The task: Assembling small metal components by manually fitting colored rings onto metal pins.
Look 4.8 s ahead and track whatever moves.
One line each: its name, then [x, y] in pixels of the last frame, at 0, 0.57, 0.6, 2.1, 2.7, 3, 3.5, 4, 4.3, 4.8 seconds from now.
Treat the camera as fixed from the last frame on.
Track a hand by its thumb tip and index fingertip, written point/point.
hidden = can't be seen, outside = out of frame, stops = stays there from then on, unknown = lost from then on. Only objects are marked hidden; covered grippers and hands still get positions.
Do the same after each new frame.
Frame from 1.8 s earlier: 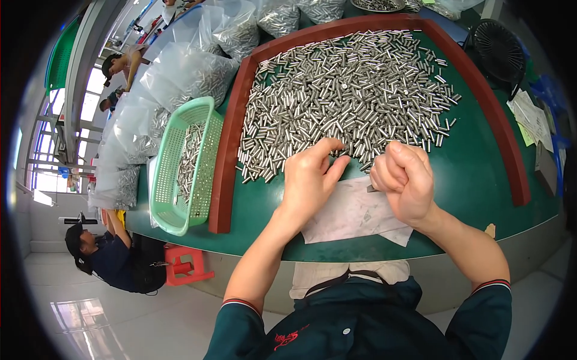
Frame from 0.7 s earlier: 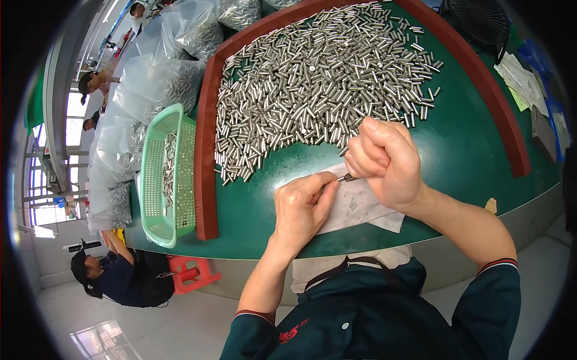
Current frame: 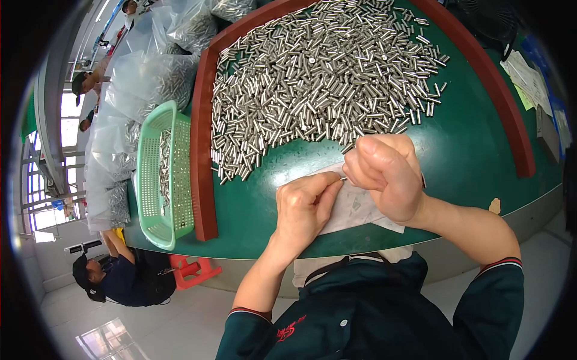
silver metal pin: [343, 179] [322, 175] [312, 174] hidden hidden hidden hidden hidden hidden hidden
silver metal pin: hidden hidden hidden hidden [339, 183] [341, 182] [341, 180] [342, 181] [331, 179] [285, 167]
handful of silver metal pins: hidden [293, 190] [288, 187] hidden hidden hidden hidden hidden [299, 193] [285, 181]
left hand: [334, 184]/[333, 181] [313, 180]/[312, 177] [304, 179]/[304, 175] [355, 186]/[354, 181] [330, 192]/[326, 186] [331, 188]/[331, 186] [332, 187]/[330, 185] [333, 187]/[331, 185] [323, 184]/[321, 185] [269, 159]/[290, 158]
right hand: [363, 141]/[385, 178] [371, 128]/[393, 169] [372, 129]/[395, 169] [379, 114]/[400, 158] [374, 129]/[395, 172] [369, 129]/[392, 169] [367, 129]/[391, 171] [369, 134]/[392, 175] [368, 129]/[392, 169] [373, 125]/[396, 165]

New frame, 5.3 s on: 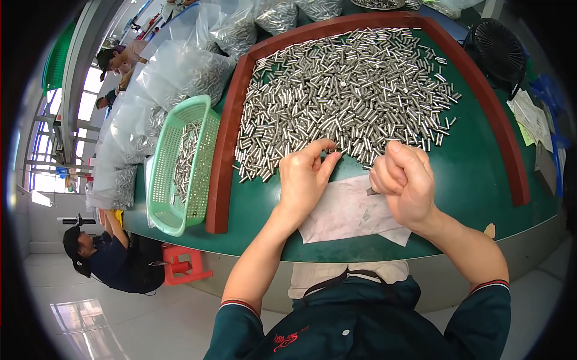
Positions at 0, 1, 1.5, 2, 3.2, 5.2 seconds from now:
silver metal pin: [337, 150] [358, 189] [357, 190] [338, 178] hidden hidden
left hand: [333, 157]/[327, 149] [348, 194]/[347, 189] [348, 193]/[347, 190] [334, 184]/[333, 185] [345, 196]/[346, 189] [295, 163]/[315, 173]

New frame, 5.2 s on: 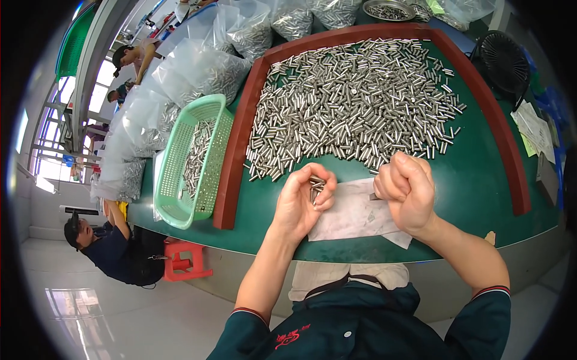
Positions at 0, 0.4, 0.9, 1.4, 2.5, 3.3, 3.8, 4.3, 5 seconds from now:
silver metal pin: hidden hidden hidden [364, 198] [359, 199] [360, 198] [324, 172] [326, 174] hidden
left hand: [304, 165]/[323, 175] [333, 148]/[326, 140] [353, 214]/[358, 206] [358, 201]/[357, 197] [352, 206]/[352, 200] [353, 205]/[354, 198] [316, 172]/[322, 176] [316, 171]/[331, 168] [346, 159]/[345, 151]

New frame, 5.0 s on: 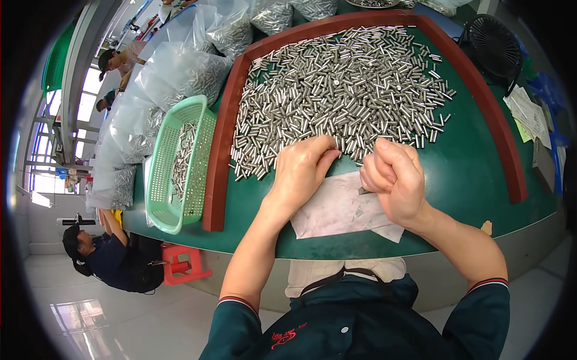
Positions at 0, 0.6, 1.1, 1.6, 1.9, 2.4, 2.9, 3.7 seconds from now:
silver metal pin: hidden [350, 188] [349, 189] [349, 188] [320, 177] [317, 175] [317, 171] hidden
left hand: [332, 152]/[330, 144] [341, 193]/[337, 190] [341, 193]/[338, 191] [341, 193]/[339, 191] [317, 181]/[316, 180] [308, 171]/[321, 164] [304, 168]/[314, 168] [208, 161]/[201, 159]
right hand: [378, 142]/[394, 178] [384, 144]/[398, 180] [383, 143]/[395, 182] [368, 152]/[382, 186] [378, 153]/[393, 188] [379, 147]/[392, 184] stops

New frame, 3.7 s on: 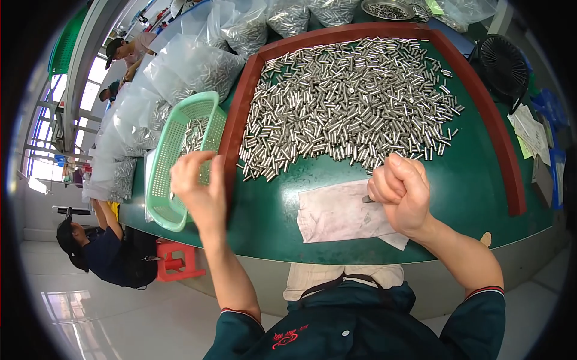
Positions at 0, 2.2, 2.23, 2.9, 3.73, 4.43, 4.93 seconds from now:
silver metal pin: hidden hidden hidden [356, 202] [356, 202] [354, 202] [324, 185]
left hand: [218, 159]/[210, 157] outside outside [347, 208]/[345, 202] [346, 207]/[345, 203] [345, 207]/[344, 202] [316, 184]/[327, 175]
right hand: [392, 158]/[403, 194] [365, 190]/[378, 211] [365, 189]/[378, 211] [402, 150]/[412, 189] unknown

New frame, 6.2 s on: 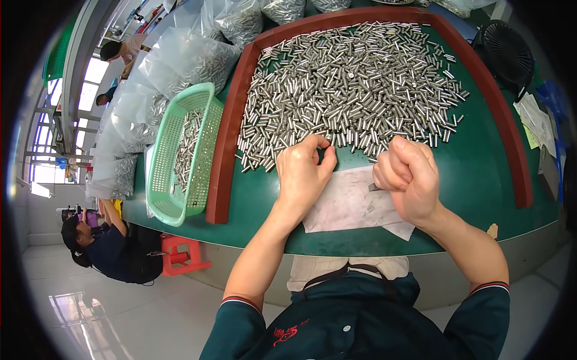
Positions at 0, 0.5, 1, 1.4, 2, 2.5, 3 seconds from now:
silver metal pin: hidden hidden [354, 184] [356, 184] [357, 184] [332, 165] [326, 158]
left hand: [328, 150]/[322, 150] [325, 151]/[321, 150] [346, 188]/[344, 183] [349, 187]/[347, 186] [348, 188]/[345, 188] [324, 166]/[332, 159] [317, 156]/[334, 151]

